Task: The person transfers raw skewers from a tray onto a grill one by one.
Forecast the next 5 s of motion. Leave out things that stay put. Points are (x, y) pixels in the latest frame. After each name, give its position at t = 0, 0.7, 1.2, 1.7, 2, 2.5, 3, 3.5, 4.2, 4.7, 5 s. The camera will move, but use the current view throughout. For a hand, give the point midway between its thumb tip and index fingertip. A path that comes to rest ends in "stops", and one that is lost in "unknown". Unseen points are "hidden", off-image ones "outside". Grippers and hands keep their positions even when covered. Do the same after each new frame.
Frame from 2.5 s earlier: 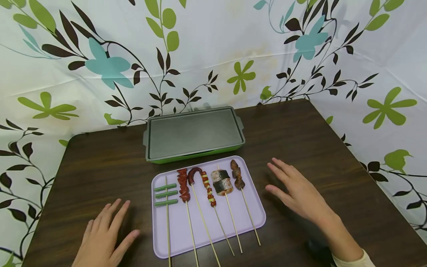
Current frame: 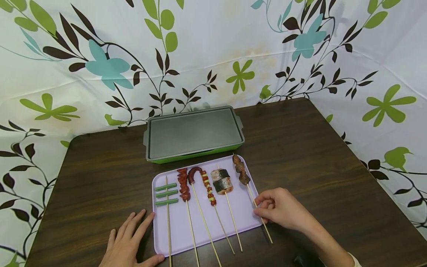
brown meat skewer: (245, 179) (238, 154) (238, 139) (235, 130) (234, 128) stops
right hand: (254, 213) (247, 188) (245, 169) (241, 155) (239, 150) (239, 147) (239, 147) (240, 149) (254, 179) (239, 212) (233, 219)

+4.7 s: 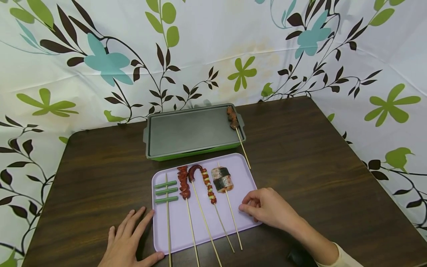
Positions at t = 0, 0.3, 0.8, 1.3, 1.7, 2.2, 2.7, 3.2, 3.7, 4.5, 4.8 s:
seaweed-wrapped fish skewer: (224, 185) (224, 185) (224, 185) (224, 185) (225, 185) (226, 185) (225, 185) (224, 178) (225, 155) (224, 129) (221, 128)
right hand: (240, 212) (234, 218) (232, 221) (231, 222) (233, 222) (237, 221) (237, 222) (239, 216) (235, 191) (227, 153) (225, 150)

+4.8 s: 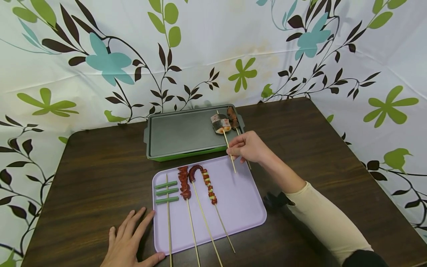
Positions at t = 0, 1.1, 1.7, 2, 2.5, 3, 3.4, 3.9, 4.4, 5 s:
red and yellow striped skewer: (211, 195) (211, 195) (211, 195) (211, 195) (211, 195) (211, 195) (212, 194) (216, 191) (218, 189) (218, 188)
right hand: (226, 151) (225, 147) (229, 150) (232, 160) (226, 211) (220, 225) (220, 228) (228, 223) (232, 220) (232, 222)

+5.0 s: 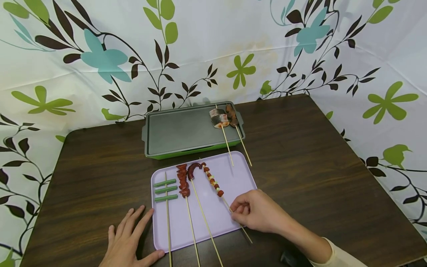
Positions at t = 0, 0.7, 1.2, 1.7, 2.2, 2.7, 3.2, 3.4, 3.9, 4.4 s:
red and yellow striped skewer: (216, 186) (211, 157) (211, 137) (210, 133) stops
right hand: (231, 220) (222, 189) (215, 162) (213, 154) (212, 152) (211, 152) (214, 152) (215, 155) (217, 173) (214, 219)

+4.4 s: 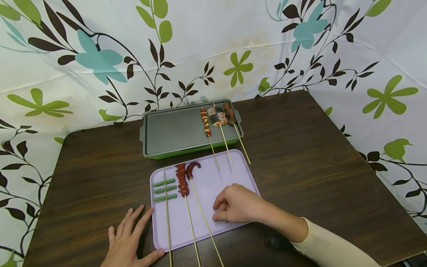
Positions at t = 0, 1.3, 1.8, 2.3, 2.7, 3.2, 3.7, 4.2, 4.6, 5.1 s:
curved octopus tentacle skewer: (189, 176) (191, 176) (193, 177) (194, 176) (189, 174) (186, 154) (192, 131) (192, 115) stops
right hand: (213, 218) (215, 228) (223, 225) (225, 225) (224, 225) (215, 206) (211, 180) (205, 161) (202, 156) (199, 156)

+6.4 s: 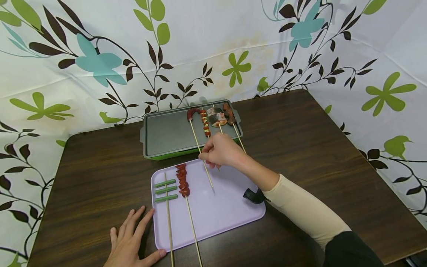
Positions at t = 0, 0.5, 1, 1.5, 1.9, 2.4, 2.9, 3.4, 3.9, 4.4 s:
right hand: (198, 160) (198, 167) (195, 203) (190, 232) (189, 234) (194, 233) (201, 232) (200, 231) (199, 234) (194, 227)

